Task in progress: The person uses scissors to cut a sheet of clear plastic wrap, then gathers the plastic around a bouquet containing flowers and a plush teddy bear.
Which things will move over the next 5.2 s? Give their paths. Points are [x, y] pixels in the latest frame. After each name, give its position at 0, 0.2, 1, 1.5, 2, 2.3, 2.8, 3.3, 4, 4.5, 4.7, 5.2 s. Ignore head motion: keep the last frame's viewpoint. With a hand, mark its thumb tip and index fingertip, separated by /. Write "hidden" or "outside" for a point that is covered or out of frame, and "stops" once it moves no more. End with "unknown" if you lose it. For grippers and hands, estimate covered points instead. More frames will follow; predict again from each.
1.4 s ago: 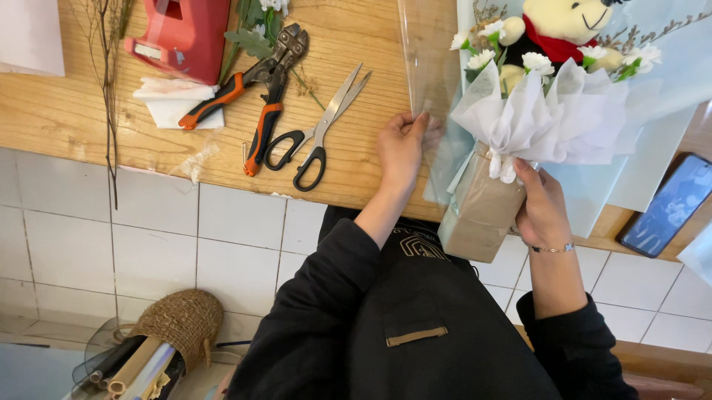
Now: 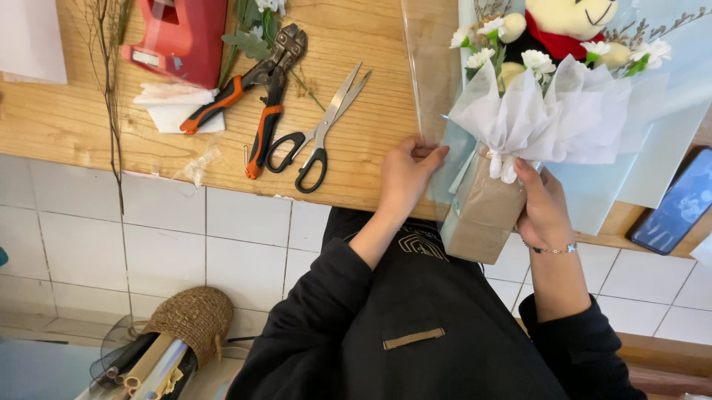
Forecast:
clear plastic wrap sheet: [434, 83] [434, 85] [434, 79] [433, 79] [438, 81] [438, 78] [436, 83] [438, 84] [459, 75] [452, 69] [456, 68] [436, 60]
left hand: [450, 151]/[438, 147] [455, 152]/[446, 148] [447, 146]/[441, 148] [451, 144]/[445, 147] [457, 147]/[448, 152] [449, 141]/[442, 144] [449, 139]/[443, 142] [451, 143]/[441, 145] [471, 163]/[472, 155] [469, 165]/[476, 160] [474, 159]/[473, 154] [469, 155]/[463, 152]

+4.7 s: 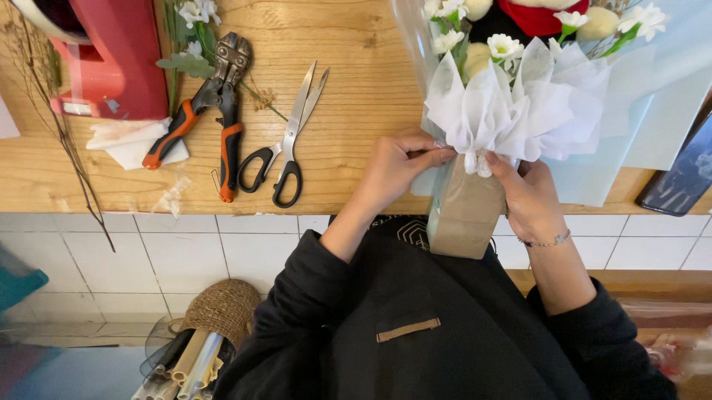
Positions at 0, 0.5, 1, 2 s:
flower bouquet with teddy bear: [507, 69] [503, 70] [529, 126] [530, 179]
clear plastic wrap sheet: [418, 56] [395, 49] [362, 66] [323, 136]
left hand: [451, 155]/[450, 148] [447, 148]/[441, 145] [443, 216]/[438, 205] [475, 238]/[469, 203]
right hand: [484, 147]/[491, 147] [482, 145]/[491, 140] [485, 197]/[506, 176] [517, 215]/[528, 190]

